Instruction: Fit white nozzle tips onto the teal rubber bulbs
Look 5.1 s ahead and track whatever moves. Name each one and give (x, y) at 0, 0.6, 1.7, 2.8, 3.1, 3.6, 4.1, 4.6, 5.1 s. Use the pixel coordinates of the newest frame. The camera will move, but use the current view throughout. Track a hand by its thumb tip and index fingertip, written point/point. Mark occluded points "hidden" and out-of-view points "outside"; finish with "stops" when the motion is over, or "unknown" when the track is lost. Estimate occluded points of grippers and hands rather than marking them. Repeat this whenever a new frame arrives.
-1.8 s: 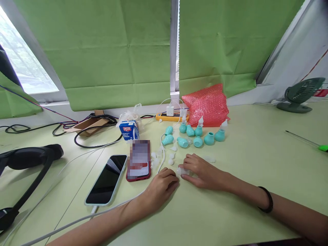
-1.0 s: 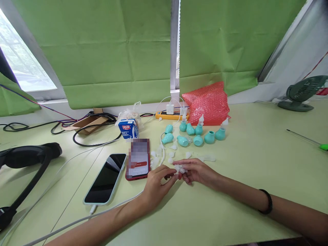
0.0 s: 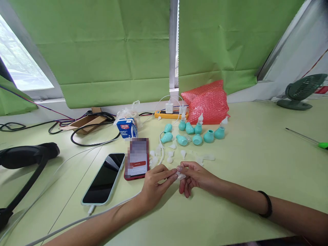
teal rubber bulb: (181, 140) (181, 140) (181, 140) (181, 140) (181, 140) (181, 140) (180, 140) (181, 142) (189, 169)
clear plastic connector: (181, 174) (181, 175) (174, 176) (176, 174) (176, 175) (175, 175) (170, 177) (171, 166) (171, 170)
left hand: (176, 177)/(178, 174) (174, 181)/(180, 171) (178, 179)/(177, 168) (177, 179)/(179, 171) (176, 180)/(180, 173) (177, 178)/(180, 170) (173, 177)/(178, 174) (171, 174)/(175, 161) (170, 175)/(167, 172)
right hand: (178, 165)/(181, 174) (178, 163)/(181, 173) (178, 170)/(178, 174) (179, 171)/(179, 174) (178, 170)/(179, 175) (179, 172)/(172, 165) (180, 143)/(178, 139) (184, 149)/(178, 140) (195, 177)/(188, 165)

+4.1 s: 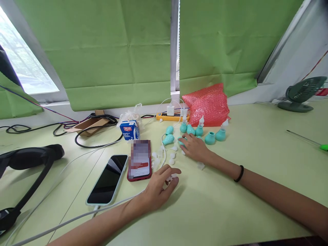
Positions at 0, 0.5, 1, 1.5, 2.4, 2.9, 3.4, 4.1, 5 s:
teal rubber bulb: (181, 142) (183, 144) (191, 170) (192, 175) (191, 176) (189, 176) (189, 179) (190, 180) (173, 182)
clear plastic connector: (172, 178) (173, 167) (174, 171) (179, 172) (178, 176) (177, 178) (182, 183) (179, 176) (173, 170)
left hand: (175, 178)/(181, 175) (173, 175)/(178, 162) (173, 176)/(170, 173) (177, 178)/(179, 171) (183, 180)/(181, 175) (181, 183)/(180, 177) (181, 188)/(183, 178) (181, 184)/(180, 181) (175, 177)/(177, 174)
right hand: (181, 145)/(180, 141) (186, 151)/(180, 142) (197, 178)/(190, 166) (197, 183)/(185, 171) (190, 177)/(183, 172) (187, 176)/(183, 176) (191, 186)/(186, 186) (182, 191)/(178, 180) (190, 174)/(184, 158)

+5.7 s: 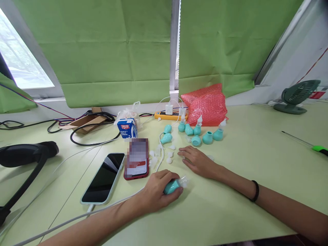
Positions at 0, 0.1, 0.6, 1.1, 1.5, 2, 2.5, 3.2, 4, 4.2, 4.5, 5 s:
teal rubber bulb: (172, 187) (171, 184) (164, 177) (164, 175) (164, 176) (164, 176) (162, 175) (162, 180) stops
clear plastic connector: (182, 182) (182, 178) (173, 168) (173, 170) (173, 170) (172, 170) (171, 169) (171, 173) stops
white nozzle tip: (170, 154) (170, 154) (174, 155) (179, 156) (184, 157) (179, 162) (178, 165) (177, 169) stops
left hand: (181, 190)/(180, 181) (180, 186)/(179, 178) (169, 170)/(175, 164) (175, 174)/(174, 168) (175, 175)/(175, 168) (176, 175)/(175, 168) (174, 173)/(174, 168) (174, 176)/(174, 170) (174, 177)/(174, 169) (172, 177)/(174, 170) (173, 178)/(175, 170) (173, 176)/(173, 167)
right hand: (184, 160)/(177, 155) (182, 160)/(175, 150) (177, 160)/(172, 156) (181, 159)/(177, 161) (182, 159)/(180, 156) (181, 164)/(182, 156) (180, 166)/(181, 162) (180, 170)/(183, 169) (179, 169)/(179, 174) stops

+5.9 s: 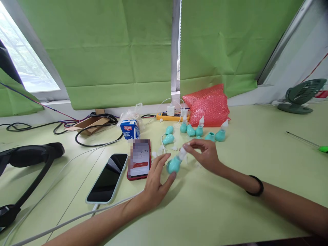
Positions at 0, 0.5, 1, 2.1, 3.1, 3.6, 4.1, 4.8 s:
teal rubber bulb: (174, 165) (179, 138) stops
clear plastic connector: (181, 156) (180, 131) stops
white nozzle tip: (183, 150) (181, 125) stops
left hand: (173, 173)/(172, 156) (171, 175)/(177, 172) (175, 183)/(181, 185) (174, 182)/(178, 180) (172, 170)/(172, 170) (178, 182)/(179, 186) stops
right hand: (183, 147)/(184, 150) (179, 126)/(179, 125) (172, 166)/(166, 151) (175, 165)/(170, 165) (176, 167)/(172, 159) (169, 156)/(161, 146) (166, 159)/(163, 156) (167, 161)/(162, 153)

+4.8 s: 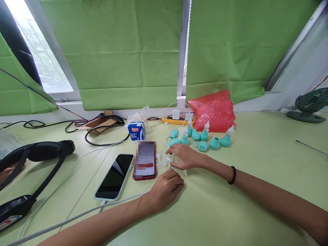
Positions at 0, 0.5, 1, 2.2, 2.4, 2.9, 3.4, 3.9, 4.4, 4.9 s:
small white cap: hidden hidden (182, 172) (183, 176) (182, 177) (179, 175) (181, 179) (184, 182) (185, 185) hidden
clear plastic connector: (163, 163) (175, 155) (186, 174) (186, 177) (186, 177) (183, 176) (180, 180) stops
left hand: (183, 183)/(185, 187) (179, 177)/(183, 179) (181, 175)/(182, 176) (180, 178)/(186, 176) (180, 178)/(187, 177) (184, 179)/(181, 167) (188, 186)/(183, 181) (188, 187)/(187, 178) (188, 185)/(186, 180) (186, 185)/(187, 180)
right hand: (172, 163)/(167, 155) (174, 161)/(170, 151) (185, 172)/(179, 170) (186, 180)/(180, 178) (186, 179)/(180, 176) (187, 180)/(179, 172) (188, 185)/(178, 179) stops

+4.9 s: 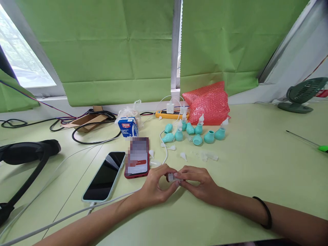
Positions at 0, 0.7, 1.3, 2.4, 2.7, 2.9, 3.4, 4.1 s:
teal rubber bulb: (209, 137) (209, 137) (209, 137) (196, 142) (189, 165) (190, 169) (189, 176) (191, 180)
small white cap: hidden hidden hidden hidden (170, 168) (171, 167) (174, 173) (178, 185)
clear plastic connector: (173, 177) (174, 177) (170, 175) (172, 170) (173, 169) (174, 168) (176, 175) (181, 182)
left hand: (179, 183)/(180, 177) (181, 183)/(179, 177) (172, 181)/(172, 175) (174, 173)/(174, 166) (175, 173)/(175, 165) (174, 172)/(175, 167) (179, 178)/(178, 175) (178, 190)/(184, 189)
right hand: (181, 183)/(172, 178) (182, 181)/(173, 177) (197, 143)/(197, 131) (196, 148)/(193, 134) (185, 169)/(182, 159) (185, 172)/(182, 166) (191, 173)/(182, 172) (187, 189)/(182, 186)

